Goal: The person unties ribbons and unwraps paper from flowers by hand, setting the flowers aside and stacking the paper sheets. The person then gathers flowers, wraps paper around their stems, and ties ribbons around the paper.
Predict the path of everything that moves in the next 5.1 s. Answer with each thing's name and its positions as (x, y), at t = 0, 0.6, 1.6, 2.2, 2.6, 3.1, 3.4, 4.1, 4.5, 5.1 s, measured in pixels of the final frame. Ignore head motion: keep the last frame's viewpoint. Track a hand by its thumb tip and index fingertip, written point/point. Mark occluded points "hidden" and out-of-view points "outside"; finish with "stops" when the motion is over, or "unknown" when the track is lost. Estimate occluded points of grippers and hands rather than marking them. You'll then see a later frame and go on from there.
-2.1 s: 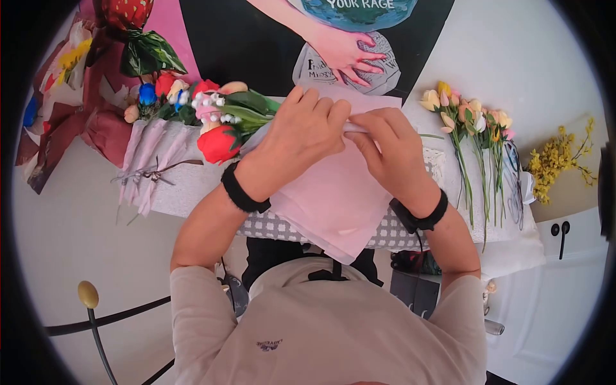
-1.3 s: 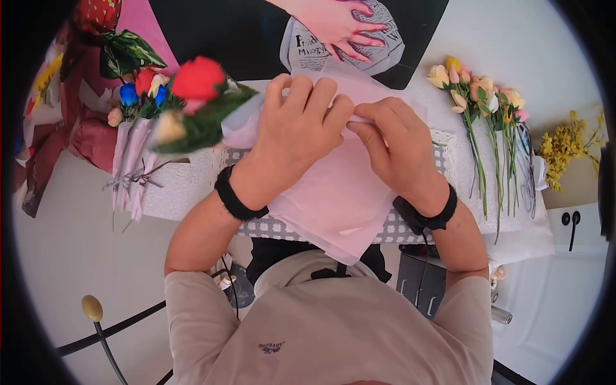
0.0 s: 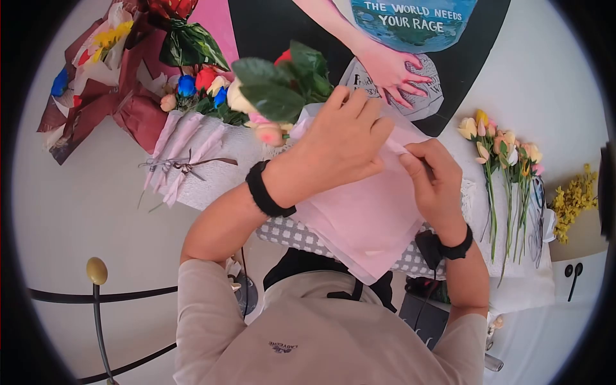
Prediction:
red rose bouquet in pink paper: (308, 117) (318, 126) (311, 130) (322, 120) (313, 130) (311, 129) (309, 128) (310, 127) (315, 132) (316, 121)
left hand: (365, 150)/(370, 134) (378, 158)/(380, 144) (364, 158)/(375, 146) (374, 157)/(381, 137) (359, 156)/(367, 140) (370, 151)/(370, 138) (365, 151)/(365, 140) (371, 148)/(364, 136) (383, 148)/(378, 140) (383, 147)/(381, 137)
right hand: (405, 159)/(407, 154) (403, 164)/(395, 170) (393, 170)/(399, 156) (402, 160)/(399, 170) (395, 166)/(399, 149) (398, 169)/(400, 163) (396, 166)/(402, 150) (395, 165)/(397, 154) (396, 169)/(396, 160) (392, 175)/(395, 161)

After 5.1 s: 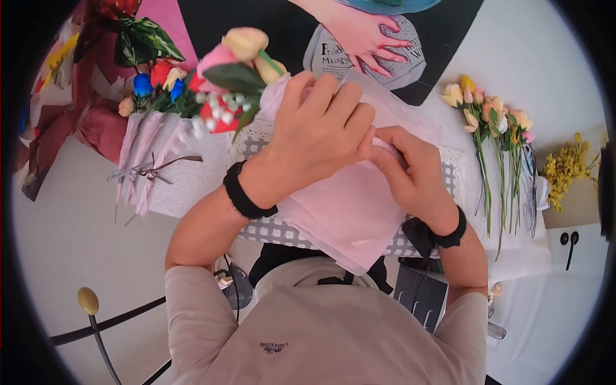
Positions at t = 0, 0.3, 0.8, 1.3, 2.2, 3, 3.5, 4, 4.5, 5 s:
red rose bouquet in pink paper: (277, 101) (264, 116) (263, 110) (266, 109) (266, 129) (273, 116) (267, 126) (265, 116) (267, 117) (259, 126)
left hand: (360, 124)/(357, 113) (342, 127)/(333, 128) (347, 118)/(341, 114) (348, 118)/(342, 111) (338, 129)/(317, 132) (346, 125)/(332, 125) (338, 130)/(329, 127) (338, 122)/(328, 123) (348, 117)/(334, 118) (331, 135)/(313, 139)
right hand: (375, 154)/(376, 138) (365, 158)/(365, 140) (374, 154)/(368, 151) (369, 152)/(374, 140) (368, 156)/(369, 132) (371, 147)/(372, 126) (362, 160)/(368, 142) (365, 152)/(371, 141) (368, 156)/(374, 138) (356, 170)/(361, 140)

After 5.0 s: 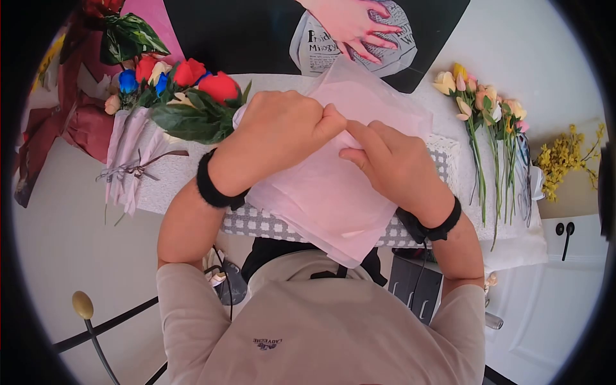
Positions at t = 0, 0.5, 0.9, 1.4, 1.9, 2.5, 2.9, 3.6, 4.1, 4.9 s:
red rose bouquet in pink paper: (243, 116) (253, 101) (243, 123) (253, 113) (263, 122) (266, 131) (265, 128) (253, 137) (235, 125) (236, 120)
light blue ribbon: hidden hidden hidden hidden (530, 174) (530, 174) (529, 167) (443, 128) (353, 123) (338, 131)
left hand: (318, 123)/(299, 127) (338, 114)/(326, 115) (318, 134)/(321, 123) (342, 140)/(341, 133) (336, 148)/(342, 141) (333, 143)/(336, 136) (331, 140)/(334, 134) (342, 144)/(329, 140) (330, 109)/(311, 108) (335, 100)/(311, 109)
right hand: (345, 158)/(349, 127) (356, 147)/(357, 146) (345, 160)/(347, 135) (357, 147)/(359, 139) (364, 155)/(366, 151) (539, 187)/(540, 189) (525, 186)/(527, 186) (450, 128)/(449, 127) (357, 142)/(359, 134) (353, 150)/(350, 138)

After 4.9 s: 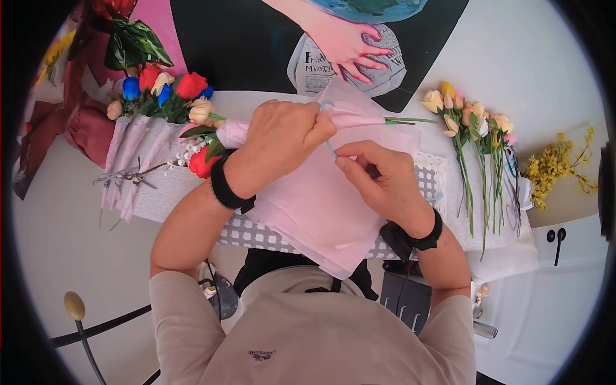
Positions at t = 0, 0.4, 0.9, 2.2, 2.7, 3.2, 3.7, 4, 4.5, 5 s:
red rose bouquet in pink paper: (237, 134) (231, 130) (242, 122) (236, 123) (248, 121) (267, 124) (264, 117) (249, 117) (265, 125) (277, 127)
light blue ribbon: (331, 147) (332, 142) (333, 119) (340, 145) (347, 156) (349, 168) (333, 163) (341, 151) (338, 162) (343, 164)
left hand: (329, 119)/(307, 127) (322, 110)/(298, 124) (324, 133)/(314, 132) (327, 135)/(307, 139) (328, 158)/(311, 155) (324, 171)/(311, 171) (331, 166)/(308, 161) (332, 141)/(314, 143) (326, 170)/(305, 168) (332, 169)/(326, 160)
right hand: (344, 165)/(342, 155) (349, 161)/(349, 156) (373, 148)/(377, 153) (346, 209)/(342, 204) (374, 159)/(376, 164) (366, 166)/(361, 170) (334, 179)/(338, 185) (340, 198)/(338, 195) (346, 167)/(345, 168) (352, 175)/(350, 174)

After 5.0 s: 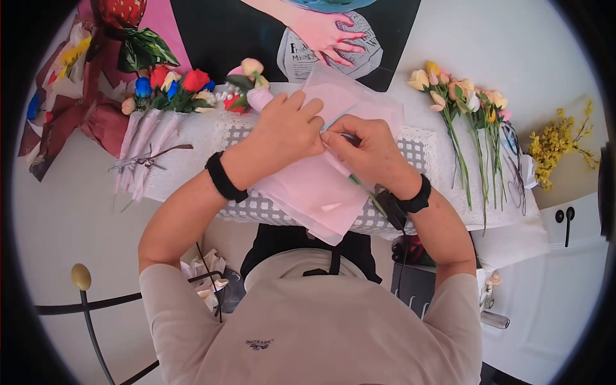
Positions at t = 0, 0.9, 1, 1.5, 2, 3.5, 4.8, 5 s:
red rose bouquet in pink paper: (264, 103) (276, 122) (276, 123) (276, 125) (271, 125) (283, 134) (279, 145) (280, 144)
light blue ribbon: (324, 133) (312, 155) (310, 152) (296, 141) (293, 150) (287, 176) (276, 183) (281, 184)
left hand: (314, 137)/(308, 128) (316, 165)/(306, 163) (316, 162)/(309, 161) (300, 148)/(299, 157) (298, 152)/(298, 155) (289, 182)/(279, 172) (259, 197)/(243, 197) (279, 219)/(258, 220)
right hand: (329, 138)/(329, 139) (312, 151)/(323, 158) (302, 146)/(309, 151) (311, 152)/(304, 135) (302, 165)/(303, 156) (295, 167)/(295, 171) (310, 162)/(308, 159) (311, 156)/(307, 152)

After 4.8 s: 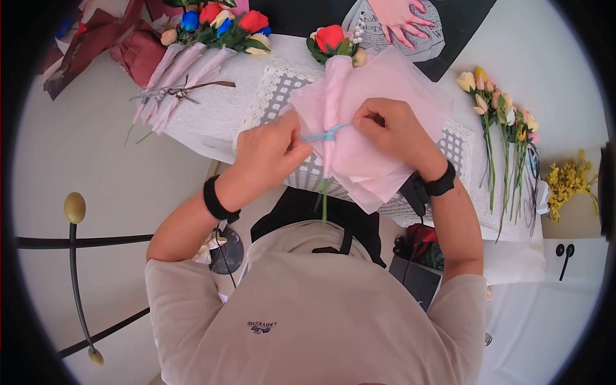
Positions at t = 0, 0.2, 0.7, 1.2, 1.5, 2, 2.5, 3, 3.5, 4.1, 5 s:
red rose bouquet in pink paper: (334, 101) (336, 99) (316, 93) (186, 45) (193, 52) (200, 43) (207, 42) stops
light blue ribbon: (328, 135) (335, 136) (303, 134) (172, 76) (171, 85) (183, 80) (187, 77) stops
bunch of cream, pink and yellow flowers: (483, 112) (483, 112) (483, 112) (483, 112) (483, 112) (483, 112) (483, 112) (485, 120) (502, 106) (354, 75) (300, 142)
left hand: (306, 145)/(289, 142) (324, 173)/(301, 169) (291, 197)/(281, 194) (167, 121)/(157, 122) (158, 119)/(152, 115) (165, 106)/(154, 105) (334, 173)/(350, 141) (336, 174)/(352, 145) (333, 170)/(347, 148) (358, 199)/(371, 174) (367, 162)/(371, 151)
right hand: (366, 123)/(363, 120) (369, 117)/(365, 113) (374, 111)/(368, 97) (372, 111)/(369, 101) (373, 111)/(369, 103) (381, 114)/(378, 107) (490, 147)/(502, 146) (484, 159)/(491, 161) (505, 145)/(503, 148) (440, 150)/(436, 146) (397, 177)/(396, 163)

